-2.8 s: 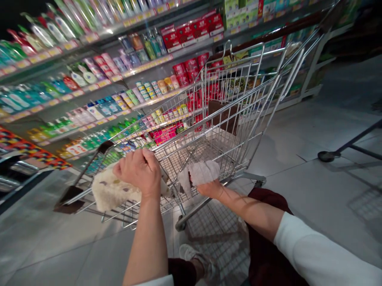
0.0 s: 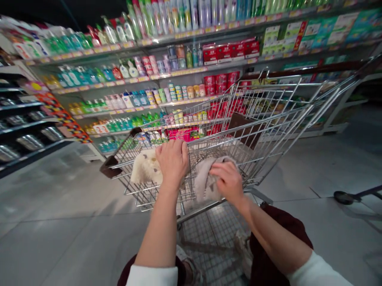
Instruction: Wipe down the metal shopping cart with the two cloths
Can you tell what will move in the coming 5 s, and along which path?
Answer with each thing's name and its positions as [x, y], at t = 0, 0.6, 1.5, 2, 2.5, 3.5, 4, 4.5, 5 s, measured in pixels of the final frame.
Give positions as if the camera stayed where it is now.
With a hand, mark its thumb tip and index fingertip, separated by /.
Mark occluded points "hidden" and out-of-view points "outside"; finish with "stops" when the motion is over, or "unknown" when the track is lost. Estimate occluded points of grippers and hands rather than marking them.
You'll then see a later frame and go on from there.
metal shopping cart: [212, 147] [212, 154] [205, 151] [201, 153] [199, 155] [195, 158] stops
cream polka-dot cloth: [146, 167] [136, 171] [178, 185] [147, 179] [145, 183] [141, 191] [133, 196] [130, 200] [129, 193]
gray patterned cloth: [208, 177] [224, 153] [223, 153] [219, 149] stops
left hand: [185, 144]/[184, 148] [175, 153]/[175, 143] [194, 180]/[192, 173] [181, 171]/[178, 161] unknown
right hand: [220, 174]/[208, 172] [212, 128]/[215, 130] [213, 127]/[216, 131] [213, 127]/[218, 132] [214, 127]/[220, 133] [216, 129]/[222, 132] stops

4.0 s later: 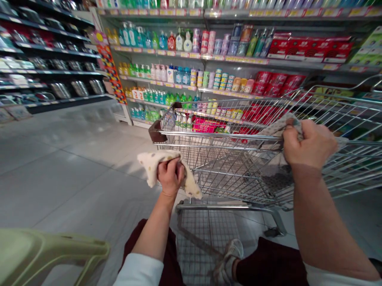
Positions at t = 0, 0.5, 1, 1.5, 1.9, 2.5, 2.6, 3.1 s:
cream polka-dot cloth: [164, 166] [158, 168] [160, 161] [163, 172] [161, 174] [166, 185] [170, 178] [170, 177]
left hand: [179, 164]/[178, 158] [174, 169]/[174, 165] [164, 158]/[158, 151] [165, 170]/[157, 165] [167, 174]/[164, 174] [182, 184]/[181, 181] [184, 178]/[181, 175] [183, 183]/[184, 177]
right hand: [289, 129]/[300, 137] [288, 128]/[298, 136] [290, 128]/[301, 136] [289, 129]/[300, 136] [291, 127]/[299, 136] [286, 127]/[294, 134] stops

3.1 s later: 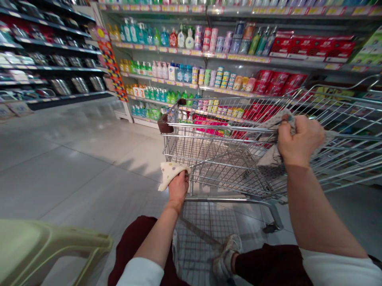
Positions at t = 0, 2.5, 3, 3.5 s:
metal shopping cart: [241, 151] [238, 151] [239, 150] [226, 152]
cream polka-dot cloth: [172, 172] hidden hidden [181, 176]
gray patterned cloth: [275, 144] [275, 144] [275, 148] [250, 144]
right hand: [285, 123]/[291, 130] [286, 123]/[288, 129] [282, 119]/[285, 129] [251, 115]/[256, 123]

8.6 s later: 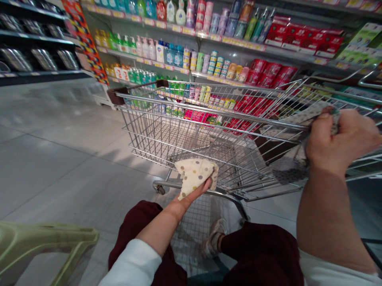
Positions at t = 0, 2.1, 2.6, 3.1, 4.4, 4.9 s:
metal shopping cart: [218, 139] [213, 136] [212, 134] stops
cream polka-dot cloth: [195, 175] [189, 171] [202, 168] [192, 171] hidden [217, 173]
gray patterned cloth: [298, 149] [306, 150] [298, 149] [294, 149] stops
left hand: [209, 182]/[209, 173] [205, 176]/[206, 169] [216, 168]/[216, 159] [208, 176]/[210, 172] unknown
right hand: [320, 117]/[338, 127] [316, 114]/[325, 123] [315, 113]/[319, 124] [316, 114]/[319, 123] [319, 113]/[319, 121] [317, 113]/[318, 120]

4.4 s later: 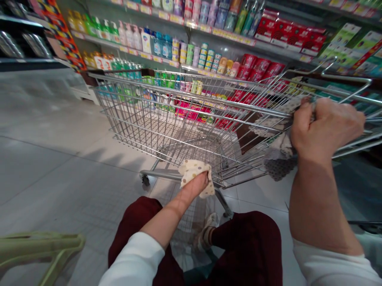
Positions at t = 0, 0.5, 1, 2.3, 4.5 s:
cream polka-dot cloth: hidden [208, 169] [197, 174] [182, 179] [177, 171]

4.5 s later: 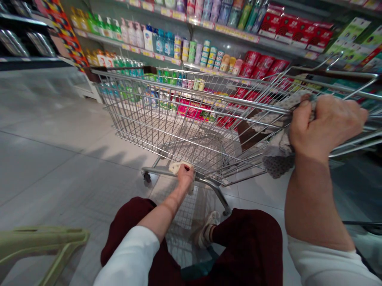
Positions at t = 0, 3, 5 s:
metal shopping cart: [202, 129] [209, 138] [220, 144]
cream polka-dot cloth: [178, 168] [112, 152] [123, 253]
gray patterned cloth: [281, 140] [314, 151] [294, 165]
left hand: [192, 167]/[189, 169] [129, 150]/[126, 149] [109, 234]/[108, 225]
right hand: [303, 107]/[305, 114] [342, 121]/[326, 125] [306, 143]/[301, 152]

